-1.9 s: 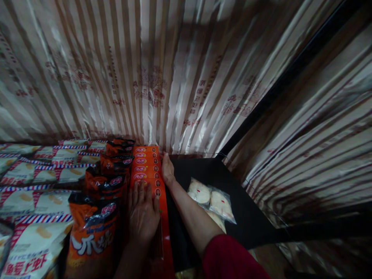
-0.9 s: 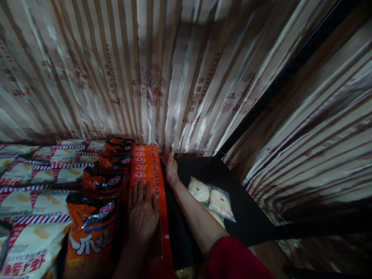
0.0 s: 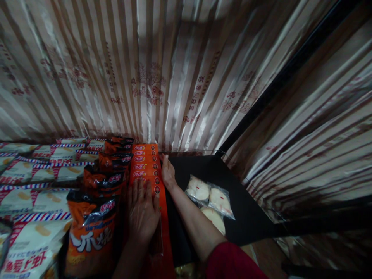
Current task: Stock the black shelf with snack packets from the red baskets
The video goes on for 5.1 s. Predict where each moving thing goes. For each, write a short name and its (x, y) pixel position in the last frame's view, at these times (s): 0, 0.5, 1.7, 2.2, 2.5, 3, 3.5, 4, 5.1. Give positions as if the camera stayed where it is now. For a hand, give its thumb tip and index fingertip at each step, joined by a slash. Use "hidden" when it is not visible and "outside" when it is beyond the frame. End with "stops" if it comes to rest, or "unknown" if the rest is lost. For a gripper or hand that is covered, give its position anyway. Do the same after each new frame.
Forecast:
left hand: (155, 194)/(149, 182) (156, 193)/(149, 181) (154, 177)/(148, 167) (150, 176)/(144, 167) (151, 177)/(143, 167) (155, 179)/(148, 169) (157, 181)/(150, 171) stops
right hand: (167, 155)/(160, 155) (167, 155)/(161, 155) (166, 156)/(160, 156) (167, 156)/(160, 155) (168, 156)/(162, 154) (174, 157)/(164, 156) (169, 161)/(160, 161) (168, 158)/(159, 159) (170, 169)/(163, 169)

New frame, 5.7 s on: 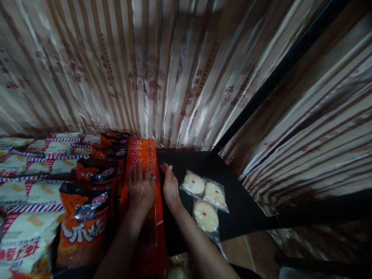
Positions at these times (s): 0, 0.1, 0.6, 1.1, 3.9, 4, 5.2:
left hand: (153, 176)/(148, 166) (153, 177)/(148, 167) (153, 177)/(148, 167) (155, 187)/(152, 174) unknown
right hand: (171, 166)/(162, 164) (170, 169)/(161, 167) (167, 171)/(159, 169) (169, 172)/(159, 169) (173, 186)/(161, 182) (172, 186)/(161, 182) (167, 172)/(158, 170)

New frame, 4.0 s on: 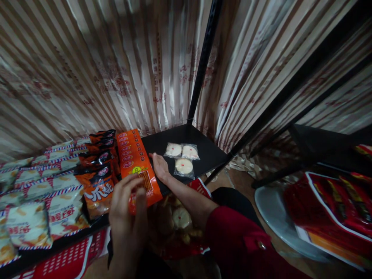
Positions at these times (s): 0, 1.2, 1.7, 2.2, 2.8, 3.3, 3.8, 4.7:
right hand: (155, 153)/(149, 155) (150, 146)/(145, 148) (151, 146)/(146, 149) (152, 146)/(146, 150) (156, 149)/(149, 153) (156, 150)/(149, 156) stops

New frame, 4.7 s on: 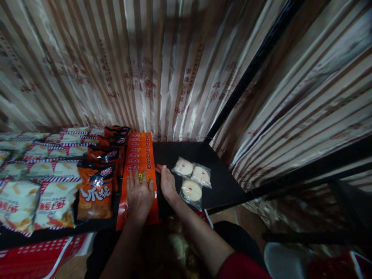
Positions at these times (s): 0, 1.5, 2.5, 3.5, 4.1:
left hand: (150, 180)/(144, 171) (146, 179)/(141, 169) (143, 164)/(143, 159) (144, 164)/(142, 158) (147, 164)/(142, 158)
right hand: (165, 165)/(154, 168) (162, 166)/(157, 163) (151, 167)/(149, 159) (154, 151)/(152, 150) (149, 139)/(149, 139)

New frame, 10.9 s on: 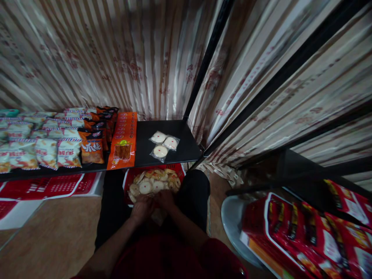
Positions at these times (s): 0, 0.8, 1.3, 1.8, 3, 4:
round rice cracker in clear wrapper: hidden hidden hidden hidden (156, 177) (155, 164)
left hand: (151, 204)/(154, 201) (152, 204)/(153, 201) (152, 193)/(152, 186) (151, 193)/(154, 189) (145, 174)/(148, 172) (152, 167)/(150, 164)
right hand: (158, 196)/(158, 198) (159, 190)/(157, 187) (158, 190)/(156, 186) (157, 187)/(153, 187) (163, 174)/(162, 174) (164, 165)/(163, 166)

